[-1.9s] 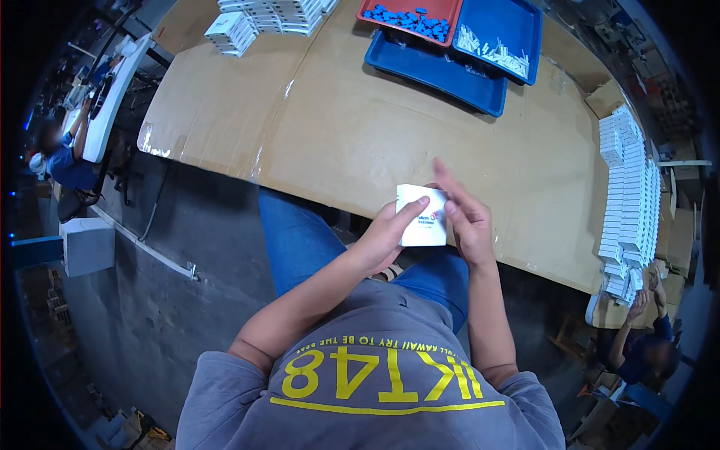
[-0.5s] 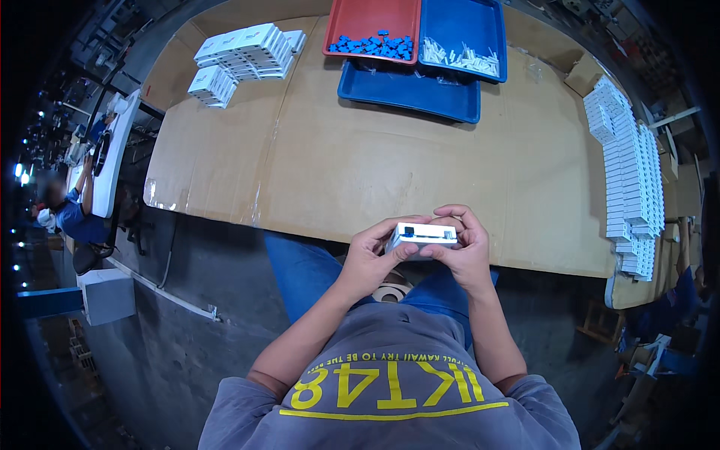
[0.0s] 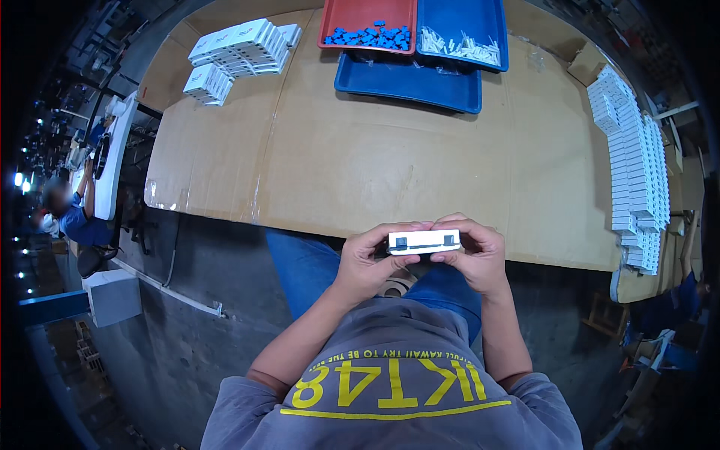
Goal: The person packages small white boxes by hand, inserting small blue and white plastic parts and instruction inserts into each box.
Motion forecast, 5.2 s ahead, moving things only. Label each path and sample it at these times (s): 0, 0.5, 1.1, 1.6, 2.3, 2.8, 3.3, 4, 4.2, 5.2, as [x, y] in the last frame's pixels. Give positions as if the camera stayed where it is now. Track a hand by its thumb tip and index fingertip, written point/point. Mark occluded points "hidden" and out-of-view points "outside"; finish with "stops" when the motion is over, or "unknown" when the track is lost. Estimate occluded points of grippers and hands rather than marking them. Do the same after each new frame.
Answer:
small white plastic box: [424, 242] [422, 241] [407, 241] [411, 231] [409, 245] [410, 228] [412, 207] [567, 214] [588, 212] [605, 132]
left hand: [416, 258]/[419, 229] [414, 256]/[416, 229] [409, 257]/[408, 233] [409, 236]/[404, 213] [378, 217]/[413, 236] [399, 234]/[399, 218] [406, 237]/[400, 203] [469, 232]/[475, 213] [501, 216]/[508, 202] [515, 222]/[522, 199]

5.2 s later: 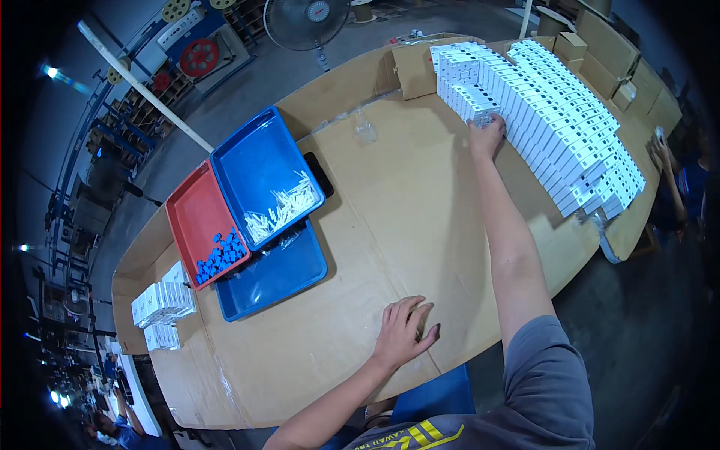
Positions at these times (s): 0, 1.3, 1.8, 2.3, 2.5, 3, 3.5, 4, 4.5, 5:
small white plastic box: hidden [149, 287] [149, 287] [173, 277] [172, 279] [132, 270] [222, 371] [278, 408] [284, 419] [282, 412]
left hand: [436, 328]/[429, 304] [360, 363]/[357, 356] [282, 389]/[275, 386] [292, 388]/[281, 381] [295, 386]/[285, 380] [278, 381]/[270, 377] [209, 357]/[243, 341] [270, 391]/[299, 374] [279, 404]/[305, 387] [283, 398]/[305, 383]
right hand: [467, 119]/[493, 113] [411, 259]/[409, 251] [171, 263]/[167, 260] [176, 279]/[178, 268] [177, 286]/[183, 273] [143, 264]/[139, 250] [230, 355]/[227, 339] [289, 425]/[265, 387] [293, 437]/[276, 396] [295, 431]/[279, 394]

